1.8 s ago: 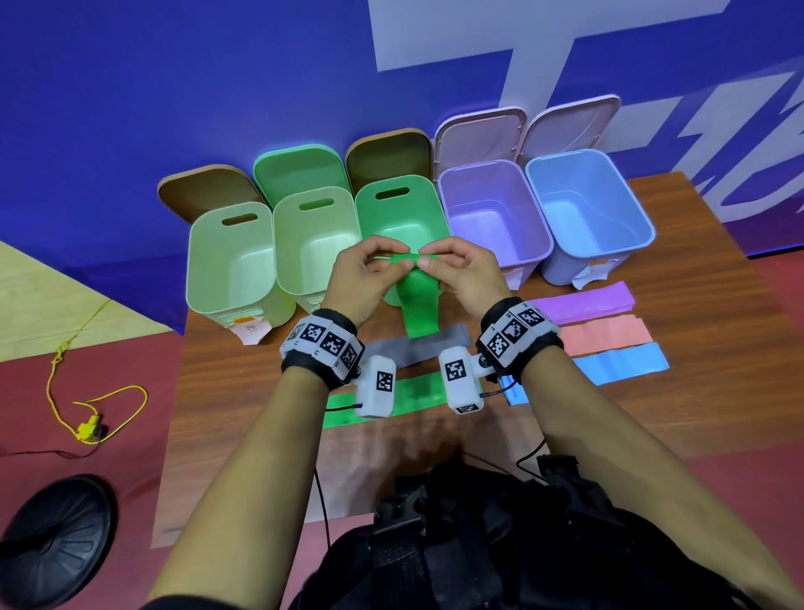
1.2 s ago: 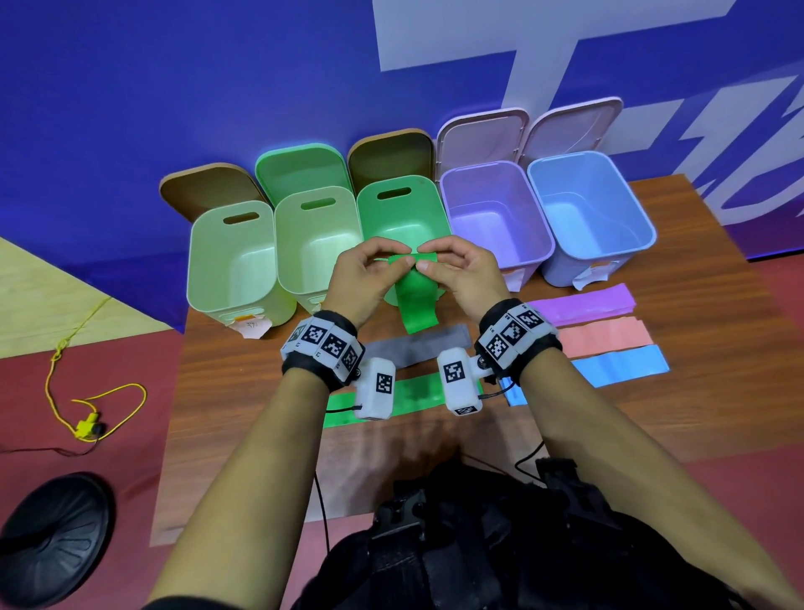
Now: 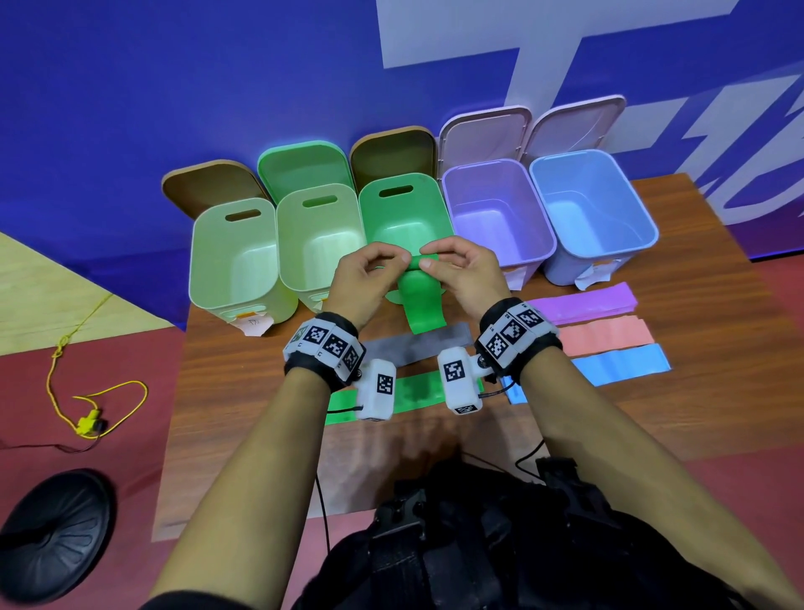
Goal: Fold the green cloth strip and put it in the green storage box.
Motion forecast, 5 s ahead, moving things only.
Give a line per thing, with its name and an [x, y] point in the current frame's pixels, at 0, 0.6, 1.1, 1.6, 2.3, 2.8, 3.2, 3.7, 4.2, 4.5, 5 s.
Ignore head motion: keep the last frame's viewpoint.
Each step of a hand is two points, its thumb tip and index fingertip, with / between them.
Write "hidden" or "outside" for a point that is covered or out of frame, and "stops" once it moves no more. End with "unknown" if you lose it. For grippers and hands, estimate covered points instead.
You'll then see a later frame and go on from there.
green cloth strip: [421, 293] [418, 290] [418, 289] [422, 284] [426, 271] [421, 265] [418, 261] [420, 258] [423, 257] [421, 248] [417, 248]
left hand: [405, 260]/[408, 260] [409, 260]/[408, 253] [408, 261]/[409, 256] [406, 258]/[407, 254] [408, 261]/[410, 255] [407, 257]/[411, 257] [406, 260]/[409, 257] [408, 259]/[405, 261] [413, 252]/[407, 259] [413, 243]/[407, 250] [410, 248]/[404, 243]
right hand: [418, 262]/[420, 252] [416, 256]/[418, 249] [419, 256]/[418, 250] [423, 257]/[421, 248] [426, 258]/[425, 249] [425, 254]/[424, 244] [425, 261]/[425, 247] [418, 272]/[425, 241] [407, 280]/[421, 243] [408, 268]/[421, 233] [420, 259]/[418, 236]

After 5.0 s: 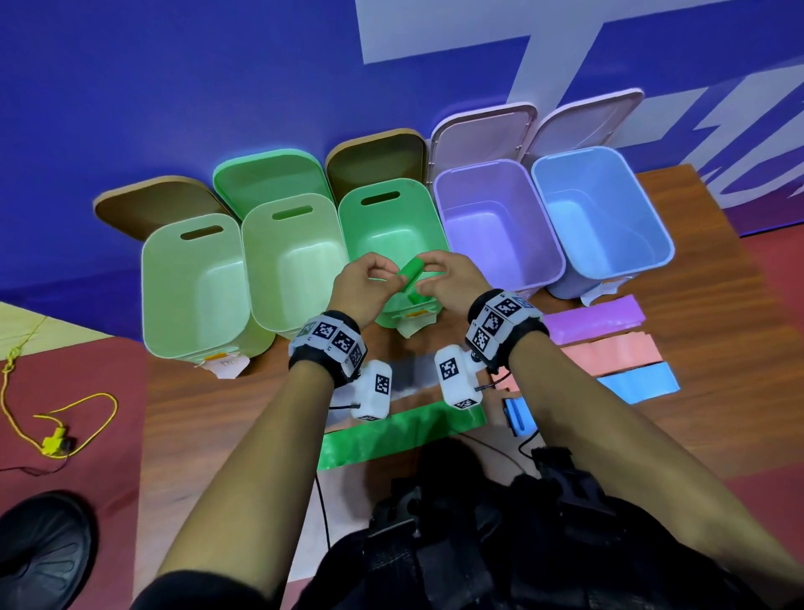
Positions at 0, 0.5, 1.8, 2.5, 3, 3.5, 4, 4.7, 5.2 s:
green cloth strip: [410, 272] [412, 297] [422, 291] [422, 291] [422, 291] [422, 291] [422, 291] hidden hidden
green cloth strip: [402, 431] [402, 431] [402, 431] [373, 436] [444, 422] [406, 393] [372, 396] [424, 380] [410, 375]
left hand: [404, 279]/[397, 273] [399, 299]/[400, 288] [400, 375]/[408, 375] [454, 409]/[457, 387] [455, 392]/[462, 390] [407, 360]/[413, 357] [369, 351]/[375, 349] [424, 338]/[417, 326] [408, 328]/[404, 327]
right hand: [416, 290]/[411, 263] [424, 276]/[420, 287] [438, 362]/[425, 367] [480, 406]/[472, 396] [473, 401]/[469, 393] [424, 363]/[423, 354] [392, 353]/[395, 343] [427, 330]/[431, 323] [419, 330]/[416, 318]

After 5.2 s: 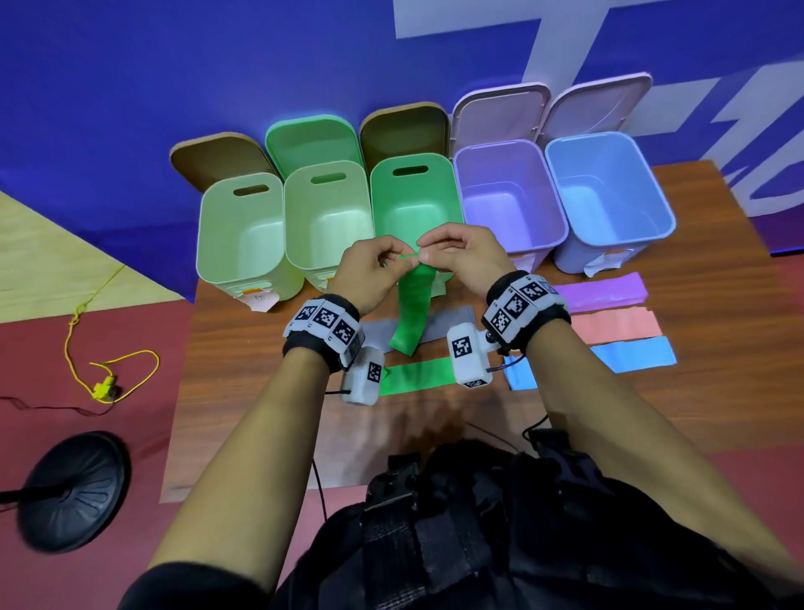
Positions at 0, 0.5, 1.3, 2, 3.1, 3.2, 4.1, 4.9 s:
green cloth strip: [413, 306] [398, 299] [414, 268] [417, 262] [423, 252] [425, 248] [424, 247] [431, 253]
left hand: [414, 258]/[410, 258] [404, 253]/[403, 261] [413, 241]/[410, 235] [412, 240]/[414, 228] [416, 228]/[412, 220] [415, 226]/[411, 217] [417, 223]/[417, 216] [412, 218]/[415, 210]
right hand: [422, 259]/[421, 248] [418, 256]/[417, 252] [428, 237]/[427, 236] [427, 239]/[424, 224] [429, 225]/[430, 210] [429, 227]/[428, 209] [429, 217]/[428, 213] [430, 215]/[427, 210]

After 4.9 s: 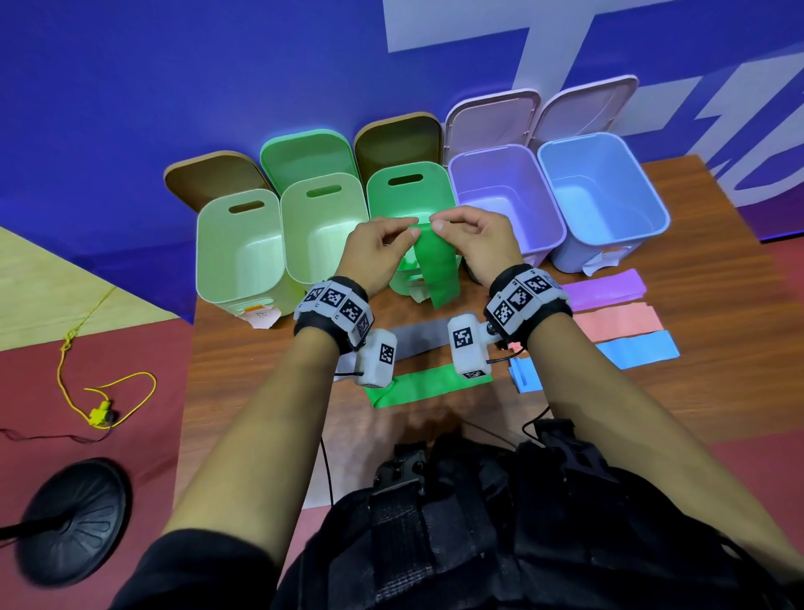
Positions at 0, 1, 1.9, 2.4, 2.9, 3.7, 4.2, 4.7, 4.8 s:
green cloth strip: [437, 263] [437, 256] [426, 260] [421, 250] [420, 246] stops
left hand: [416, 229]/[417, 220] [407, 246]/[428, 226] [400, 238]/[418, 224] [419, 234]/[421, 220] [416, 241]/[416, 223] [420, 234]/[415, 225] [416, 239]/[415, 225] [415, 230]/[413, 222] [413, 231]/[413, 223]
right hand: [433, 225]/[430, 220] [434, 226]/[440, 220] [428, 241]/[430, 228] [429, 237]/[431, 221] [430, 228]/[429, 226] [438, 233]/[437, 224] [438, 221]/[441, 223] [432, 236]/[434, 223] [432, 237]/[434, 227]

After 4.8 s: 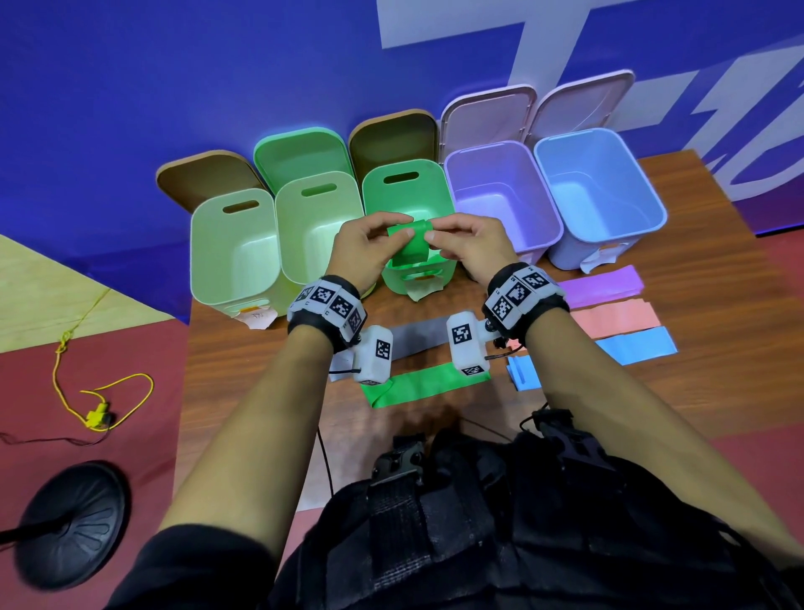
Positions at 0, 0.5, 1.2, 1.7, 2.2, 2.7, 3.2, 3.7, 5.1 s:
green cloth strip: [425, 382] [425, 382] [425, 382] [425, 382] [425, 382] [425, 382] [425, 382] [425, 382] [392, 388]
left hand: [409, 231]/[409, 222] [416, 233]/[420, 223] [410, 237]/[421, 221] [416, 241]/[408, 229] [418, 239]/[408, 228] [412, 247]/[404, 237] [403, 259]/[404, 246] [400, 263]/[405, 251] [373, 381]/[380, 368]
right hand: [428, 236]/[430, 226] [428, 232]/[429, 232] [427, 240]/[426, 230] [430, 224]/[431, 238] [431, 226]/[427, 231] [429, 242]/[435, 234] [422, 255]/[424, 242] [427, 259]/[425, 248] [389, 381]/[385, 379]

